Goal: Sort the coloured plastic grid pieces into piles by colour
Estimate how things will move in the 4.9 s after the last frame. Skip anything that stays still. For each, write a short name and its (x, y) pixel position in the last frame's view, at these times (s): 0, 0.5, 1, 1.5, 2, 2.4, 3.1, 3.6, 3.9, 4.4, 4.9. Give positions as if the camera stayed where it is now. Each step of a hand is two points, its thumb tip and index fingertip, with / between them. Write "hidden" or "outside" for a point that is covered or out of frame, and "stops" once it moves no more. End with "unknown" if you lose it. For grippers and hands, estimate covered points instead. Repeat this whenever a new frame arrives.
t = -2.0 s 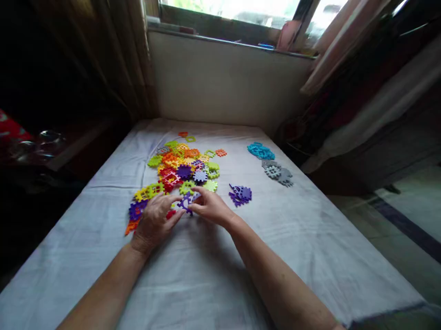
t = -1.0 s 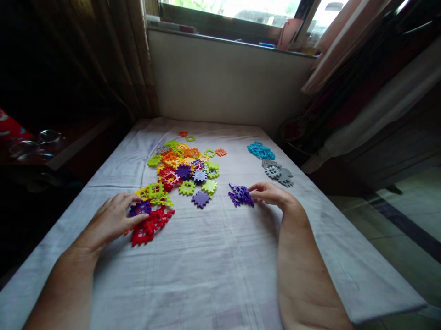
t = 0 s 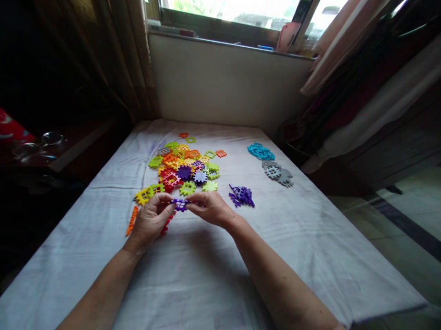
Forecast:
purple window grid piece: (181, 204) (255, 177) (241, 191) hidden hidden hidden hidden hidden hidden hidden hidden
solid purple square piece: (201, 199) (201, 199) (201, 199) (195, 206) (199, 209) (257, 189) (255, 194) (255, 194) (255, 194) (255, 194) hidden
solid purple square piece: (200, 177) (200, 177) (200, 177) (200, 177) (200, 177) (200, 177) (200, 177) (203, 181) (222, 175) (198, 193) (239, 182)
left hand: (177, 204)/(171, 201) (177, 216)/(178, 201) (169, 207)/(171, 205) stops
right hand: (186, 208)/(182, 205) (256, 180)/(256, 179) (236, 189)/(238, 191) (199, 211)/(197, 206) (200, 215)/(197, 204) (255, 192)/(255, 185) (217, 183)/(216, 176) (204, 186)/(205, 176) (225, 182)/(225, 179) (199, 198)/(199, 192) (238, 184)/(241, 182)

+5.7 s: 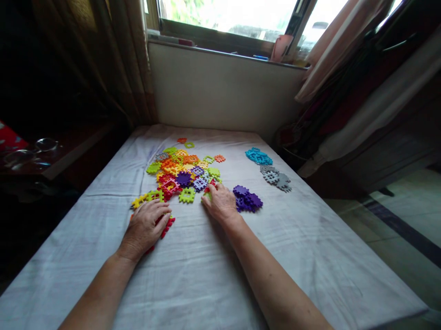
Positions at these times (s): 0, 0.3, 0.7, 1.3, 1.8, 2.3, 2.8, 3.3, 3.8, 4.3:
purple window grid piece: (200, 184) (200, 184) (199, 184) (199, 184) (200, 184) (203, 185) (243, 190) hidden hidden hidden
purple open-frame piece: hidden (193, 189) (193, 189) (193, 189) (193, 189) (193, 189) (193, 189) (194, 190) (237, 181) (237, 192)
solid lime green square piece: (207, 196) (181, 216) (184, 216) (184, 216) (184, 216) (184, 216) hidden hidden hidden hidden
red triangle piece: (211, 187) (178, 210) (184, 203) (184, 203) (184, 203) (184, 203) hidden hidden hidden hidden
left hand: (169, 215)/(171, 213) (169, 214)/(170, 206) (173, 217)/(175, 208) (182, 223)/(186, 212) (177, 221)/(182, 211) (176, 220)/(176, 207) (177, 220)/(176, 208) (175, 220)/(176, 206) (175, 220)/(178, 208) (172, 221)/(176, 208)
right hand: (203, 196)/(208, 189) (183, 212)/(182, 205) (202, 189)/(204, 183) (200, 190)/(201, 186) (200, 191)/(202, 188) (205, 190)/(208, 185) (249, 191)/(252, 192) (193, 199)/(194, 192) (235, 187)/(236, 180) (233, 191)/(234, 186)

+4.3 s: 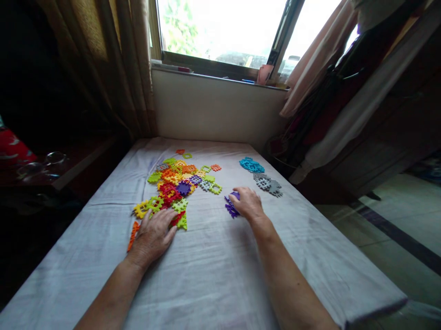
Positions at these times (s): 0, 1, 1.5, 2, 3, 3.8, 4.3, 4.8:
solid purple square piece: (183, 188) (233, 188) (248, 202) (248, 202) (248, 202) hidden hidden hidden
purple window grid piece: (195, 180) (195, 180) (195, 180) (194, 180) (197, 188) (237, 191) hidden hidden
solid purple square piece: hidden (185, 189) (185, 189) (185, 189) (185, 189) (185, 189) (185, 192) (219, 185)
right hand: (229, 196)/(230, 192) (239, 186)/(233, 187) (255, 186)/(250, 186) (198, 184)/(194, 178) (198, 194)/(199, 194) (239, 186)/(239, 187) (182, 198)/(185, 193) (224, 182)/(223, 189)

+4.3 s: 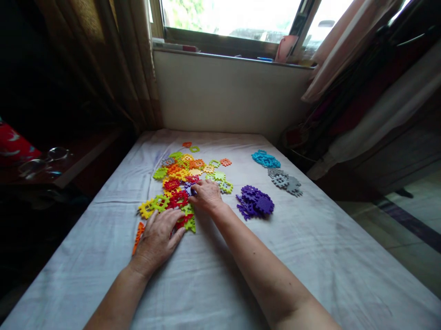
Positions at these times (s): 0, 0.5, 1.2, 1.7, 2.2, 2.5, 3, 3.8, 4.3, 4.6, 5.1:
solid purple square piece: (192, 191) (230, 184) (250, 194) (253, 198) (253, 198) (253, 198) hidden hidden hidden hidden hidden
small purple grid piece: hidden (185, 187) (185, 187) (185, 187) (187, 184) (193, 176) (247, 187) hidden hidden hidden hidden
pile of purple pieces: (255, 203) (255, 203) (255, 203) (255, 203) (255, 203) (255, 203) (255, 203) (263, 209) (301, 215) (305, 218) (309, 215)
right hand: (190, 197)/(192, 191) (236, 180)/(234, 187) (255, 187)/(252, 189) (193, 191)/(188, 189) (190, 192)/(188, 190) (196, 181)/(192, 181) (245, 189)/(240, 182) (244, 200)/(248, 197) (285, 202)/(288, 200) (277, 202)/(281, 196) (269, 203)/(266, 200)

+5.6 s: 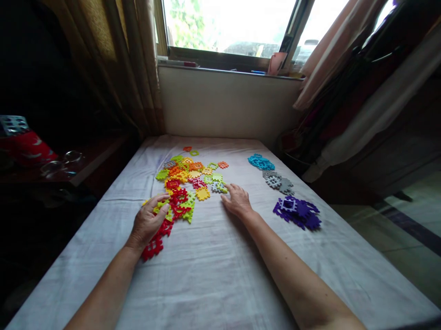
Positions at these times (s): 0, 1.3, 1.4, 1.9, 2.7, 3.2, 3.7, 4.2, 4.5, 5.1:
lime green square frame: (221, 188) (215, 197) (215, 197) (215, 197) (215, 197) (215, 197) (223, 191) (234, 185) stops
solid yellow square piece: (202, 193) (202, 193) (202, 193) (202, 193) (202, 193) (202, 193) (202, 193) (202, 193) (194, 207) (201, 213)
grey window grid piece: (216, 187) (216, 187) (216, 187) (216, 187) (216, 187) (216, 187) (216, 187) (213, 189) (200, 206) (194, 207)
orange window grid piece: (223, 165) (223, 164) (222, 164) (219, 165) (213, 167) stops
left hand: (167, 205)/(169, 199) (113, 180)/(131, 178) (110, 181)/(128, 178) (110, 184)/(128, 178) (113, 185)/(127, 178) (116, 184)/(127, 178) (117, 182)/(129, 177) stops
right hand: (223, 196)/(224, 186) (221, 167)/(224, 162) (219, 164)/(224, 160) (197, 153)/(200, 150) (180, 174)/(178, 171) (220, 189)/(220, 185) (222, 196)/(223, 191) (211, 196)/(212, 189) (203, 204)/(204, 203) (199, 221)/(198, 208)

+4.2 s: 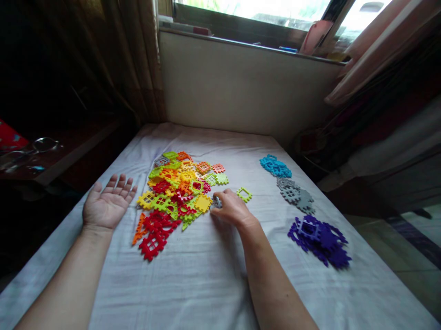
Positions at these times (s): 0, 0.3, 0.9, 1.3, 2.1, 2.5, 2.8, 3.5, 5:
solid lime green square piece: hidden hidden hidden hidden (167, 229) (245, 193) stops
solid yellow square piece: (202, 204) (192, 220) (200, 229) hidden hidden (198, 226) stops
lime green triangle piece: (189, 220) (189, 220) (189, 220) (189, 220) (189, 220) (189, 220) (189, 220) (167, 239) (250, 196)
grey window grid piece: (217, 202) (199, 225) (186, 230) stops
right hand: (214, 207)/(215, 197) (203, 218)/(205, 215) (197, 242)/(197, 223) (181, 226)/(183, 224) (172, 236)/(175, 224) (241, 196)/(244, 188) (245, 196)/(249, 187) (179, 234)/(180, 230) (201, 198)/(198, 186)

